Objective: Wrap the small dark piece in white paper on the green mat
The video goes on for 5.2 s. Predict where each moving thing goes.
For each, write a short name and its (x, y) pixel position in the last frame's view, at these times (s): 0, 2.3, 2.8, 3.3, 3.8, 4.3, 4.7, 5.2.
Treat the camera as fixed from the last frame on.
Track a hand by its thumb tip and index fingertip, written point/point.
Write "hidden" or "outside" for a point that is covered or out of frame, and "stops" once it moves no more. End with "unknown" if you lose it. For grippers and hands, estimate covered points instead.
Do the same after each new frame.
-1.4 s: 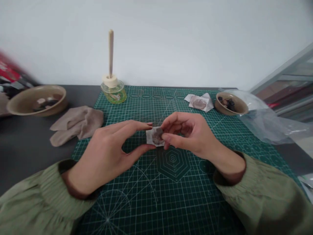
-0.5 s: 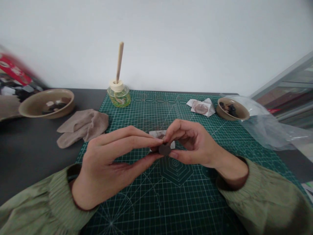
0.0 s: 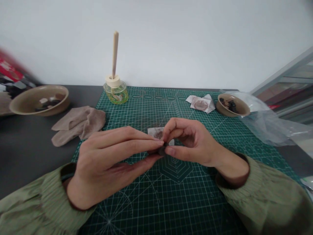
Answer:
left hand: (158, 153)/(163, 148) (154, 168)/(157, 163) (156, 165)/(159, 162) (153, 162)/(162, 161) (157, 165)/(164, 157) (156, 148)/(161, 145) (154, 146)/(159, 142) (157, 148)/(161, 144)
right hand: (162, 162)/(164, 144) (166, 166)/(168, 145) (169, 168)/(168, 146) (168, 167)/(166, 144) (168, 167)/(167, 144) (168, 165)/(165, 140) (166, 162)/(167, 139) (164, 161)/(166, 139)

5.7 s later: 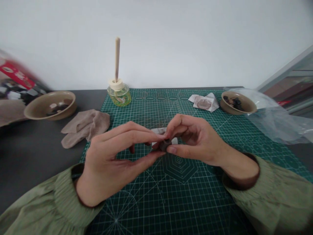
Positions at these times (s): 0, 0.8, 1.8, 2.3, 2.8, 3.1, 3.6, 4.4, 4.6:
small dark round piece: (165, 146) (164, 144) (165, 136) (165, 137) (165, 137) (165, 137) (164, 137) (166, 138) (159, 140)
left hand: (161, 148)/(165, 144) (164, 149)/(166, 141) (155, 144)/(160, 130) (156, 146)/(161, 136) (156, 147)/(160, 136) (156, 146)/(162, 137) (157, 147)/(160, 136) stops
right hand: (165, 163)/(166, 139) (166, 146)/(166, 140) (164, 140)/(164, 135) (164, 140)/(165, 135) (166, 139)/(166, 135) (165, 139)/(165, 135) (163, 139)/(163, 137) stops

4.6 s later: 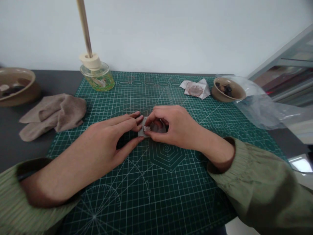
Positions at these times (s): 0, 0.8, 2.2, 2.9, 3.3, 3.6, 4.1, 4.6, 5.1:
small dark round piece: (147, 129) (150, 129) (152, 129) (152, 130) (154, 127) (153, 128) (150, 121) (155, 128) (145, 127)
left hand: (143, 139)/(147, 125) (142, 138)/(145, 125) (145, 135)/(146, 129) (146, 133)/(147, 129) (147, 134)/(147, 129) (148, 133)/(147, 127) (145, 133)/(143, 129) stops

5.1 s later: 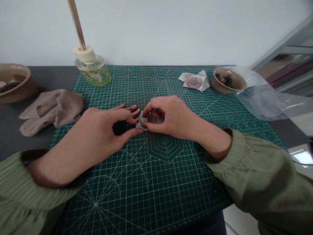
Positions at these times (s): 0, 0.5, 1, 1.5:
small dark round piece: (144, 121) (156, 117) (146, 124) (144, 118)
left hand: (143, 127)/(142, 123) (144, 128)/(142, 124) (142, 130)/(141, 125) (142, 123)/(140, 114)
right hand: (149, 123)/(148, 119) (149, 120)/(151, 116) (145, 126)/(145, 121) (144, 134)/(146, 113)

